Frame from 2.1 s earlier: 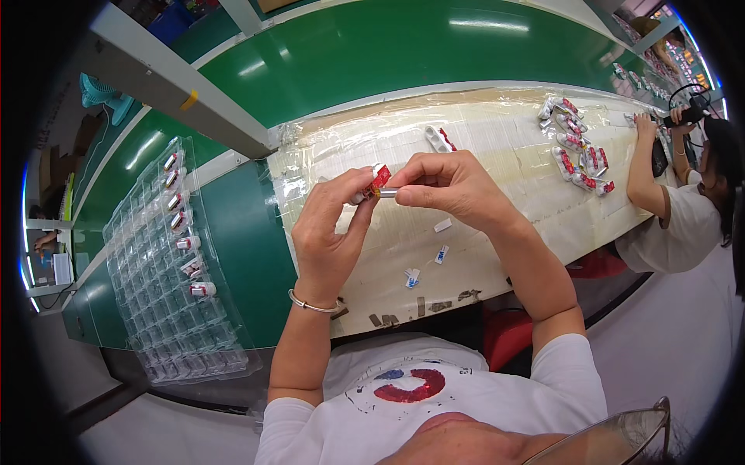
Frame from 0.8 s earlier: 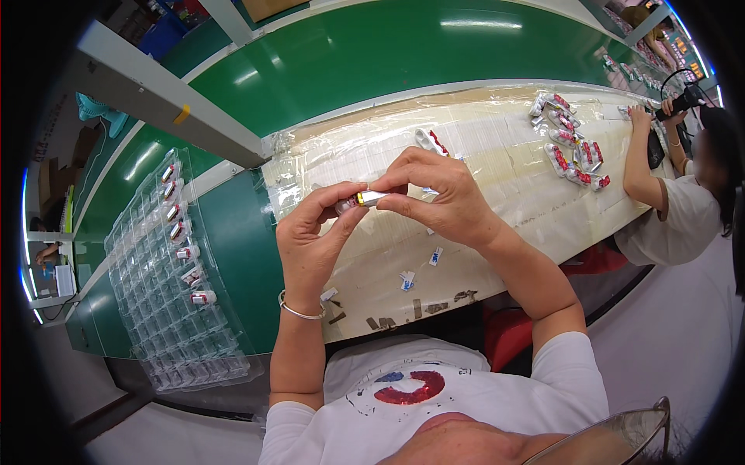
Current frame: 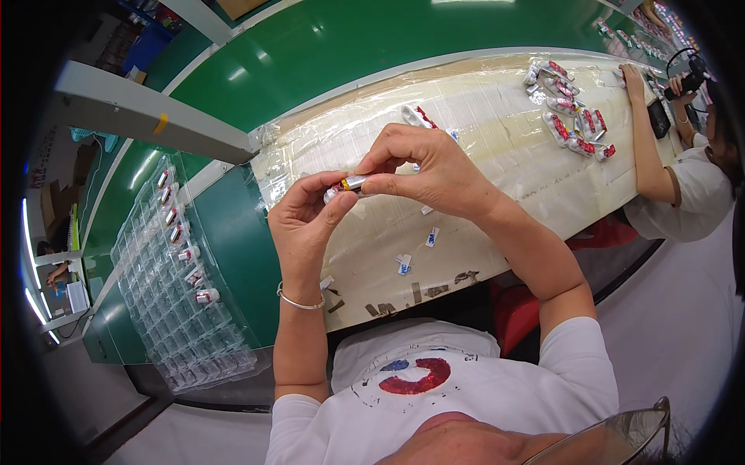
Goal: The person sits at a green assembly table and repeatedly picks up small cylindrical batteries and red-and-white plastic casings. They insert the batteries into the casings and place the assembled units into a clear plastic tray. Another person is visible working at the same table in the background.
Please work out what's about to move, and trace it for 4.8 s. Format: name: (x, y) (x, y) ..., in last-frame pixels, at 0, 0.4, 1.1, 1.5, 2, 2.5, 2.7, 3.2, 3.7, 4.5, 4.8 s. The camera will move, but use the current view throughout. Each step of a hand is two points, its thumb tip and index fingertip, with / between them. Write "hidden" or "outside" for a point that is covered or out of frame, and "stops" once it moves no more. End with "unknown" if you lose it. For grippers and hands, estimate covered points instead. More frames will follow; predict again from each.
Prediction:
left hand: (350, 196)/(338, 175) (327, 195)/(310, 176) (326, 204)/(306, 183) (329, 194)/(320, 174) (329, 198)/(318, 175) (349, 190)/(334, 167) (352, 192)/(341, 172) (357, 197)/(336, 167) (355, 195)/(336, 171) (352, 195)/(336, 172) (346, 195)/(329, 172)
right hand: (368, 190)/(363, 176) (357, 200)/(345, 167) (352, 208)/(348, 181) (348, 203)/(349, 174) (349, 205)/(347, 173) (368, 183)/(356, 167) (376, 183)/(357, 169) (381, 177)/(365, 165) (375, 181)/(364, 170) (370, 190)/(358, 176) (368, 191)/(353, 178)

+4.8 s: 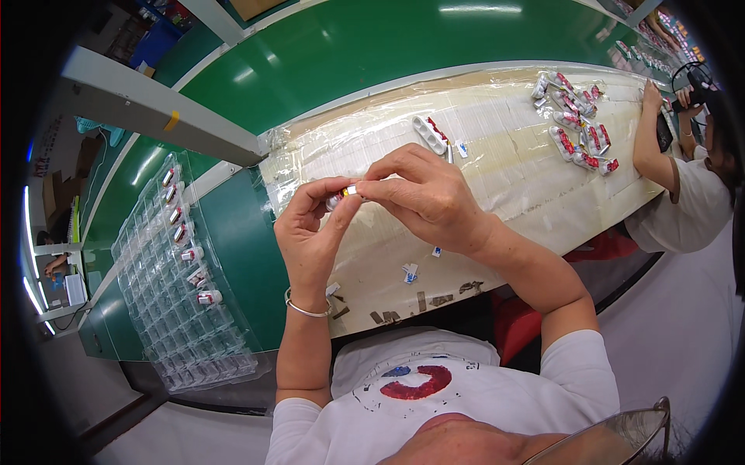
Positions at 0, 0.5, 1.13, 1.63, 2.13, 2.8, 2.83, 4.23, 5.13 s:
red-and-white casing with attached silver battery: (346, 195) (367, 191) (362, 190) (358, 183) (353, 183) (363, 179) (363, 180) (338, 188) (338, 192)
left hand: (356, 202)/(339, 179) (347, 211)/(330, 193) (347, 207)/(331, 187) (341, 205)/(318, 179) (350, 204)/(322, 168) (332, 197)/(333, 175) (333, 197)/(334, 176) (363, 200)/(343, 171) (364, 183)/(354, 157)
right hand: (378, 199)/(364, 187) (369, 211)/(360, 183) (365, 208)/(359, 185) (361, 207)/(352, 165) (361, 198)/(348, 164) (362, 199)/(352, 169) (363, 199)/(352, 169) (375, 186)/(356, 163) (379, 163)/(364, 153)

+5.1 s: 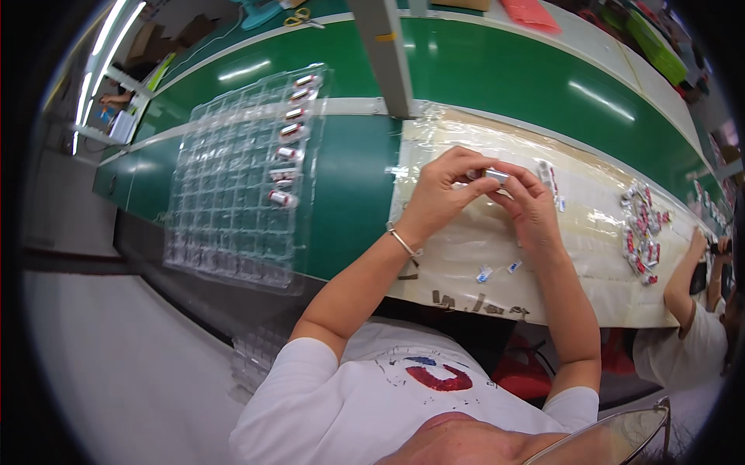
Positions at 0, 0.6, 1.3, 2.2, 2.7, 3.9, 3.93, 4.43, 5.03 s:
red-and-white casing with attached silver battery: (489, 177) (433, 232) (271, 220) (282, 227) stops
red-and-white casing with attached silver battery: (549, 181) (549, 181) (544, 179) (514, 174) (496, 184) (457, 195) (457, 194) (458, 194) (468, 190)
left hand: (492, 185)/(495, 163) (422, 238)/(426, 219) (260, 228)/(261, 216) (292, 229)/(291, 209) (484, 171)/(492, 165) (460, 172)/(461, 183) (460, 172)/(461, 183) (460, 174)/(462, 184) (459, 169)/(465, 176)
right hand: (507, 178)/(496, 164) (483, 218)/(472, 190) (548, 184)/(553, 171) (517, 188)/(514, 164) (505, 193)/(505, 164) (477, 194)/(484, 194) (476, 194)/(484, 194) (475, 192)/(484, 192) (502, 179)/(506, 176)

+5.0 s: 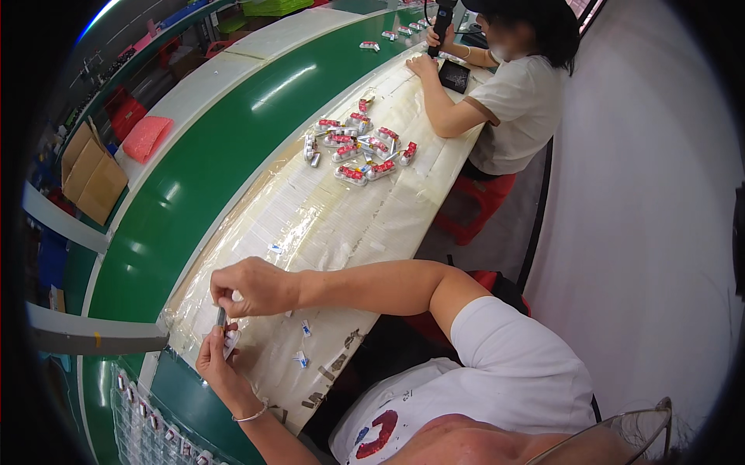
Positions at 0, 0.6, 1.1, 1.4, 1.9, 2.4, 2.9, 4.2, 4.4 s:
red-and-white casing with attached silver battery: (228, 335) (232, 332) (221, 324) (222, 317) (238, 321) (223, 317) (219, 326) (223, 322) (224, 321)
left hand: (212, 330)/(221, 325) (216, 328)/(227, 317) (229, 326)/(216, 312) (223, 328)/(210, 314) (240, 325)/(226, 311) (224, 328)/(215, 322) (220, 331)/(212, 325) stops
right hand: (226, 305)/(226, 299) (226, 316)/(214, 312) (224, 306)/(214, 298) (228, 299)/(214, 295) (233, 309)/(220, 303) (235, 314)/(218, 303) (234, 320)/(219, 313) (242, 327)/(225, 322) (241, 325)/(225, 320)

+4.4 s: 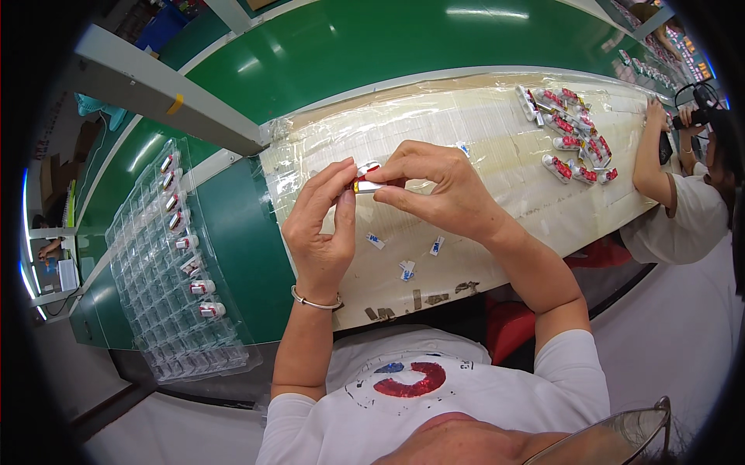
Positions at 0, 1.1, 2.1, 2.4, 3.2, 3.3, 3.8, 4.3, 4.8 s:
red-and-white casing with attached silver battery: (367, 178) (365, 179) (364, 181) (364, 182) (353, 189) stops
left hand: (348, 190)/(352, 166) (349, 188)/(352, 160) (354, 190)/(352, 167) (352, 192)/(353, 169) (349, 193)/(346, 173) (342, 189)/(343, 173) (322, 190)/(328, 172) (334, 198)/(331, 174) (330, 190)/(330, 167)
right hand: (384, 196)/(370, 178) (379, 190)/(367, 172) (384, 189)/(371, 170) (382, 192)/(370, 172) (369, 197)/(363, 178) (366, 197)/(361, 179) (360, 203)/(356, 166) (363, 204)/(361, 171) (358, 208)/(358, 170)

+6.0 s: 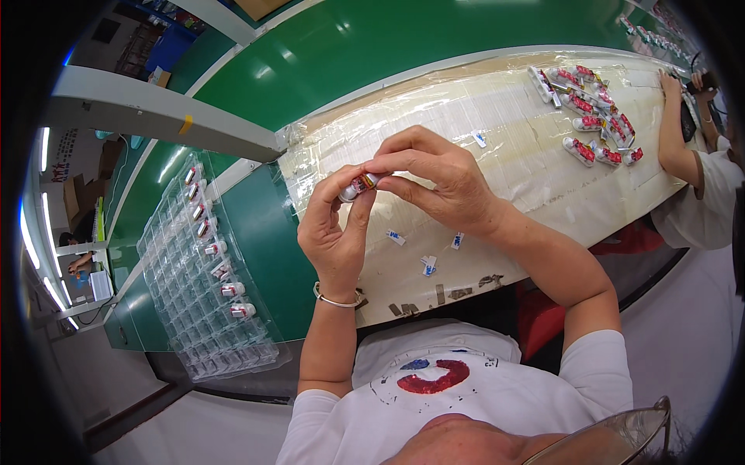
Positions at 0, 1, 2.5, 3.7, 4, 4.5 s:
red-and-white casing with attached silver battery: (360, 186) (366, 188) (375, 185) (366, 182) stops
left hand: (371, 192)/(354, 169) (378, 195)/(365, 170) (384, 193)/(374, 167) (377, 193)/(365, 168) stops
right hand: (383, 188)/(369, 166) (390, 188)/(381, 172) (395, 186)/(395, 170) (391, 185)/(377, 165) (391, 190)/(376, 169) (391, 193)/(376, 172)

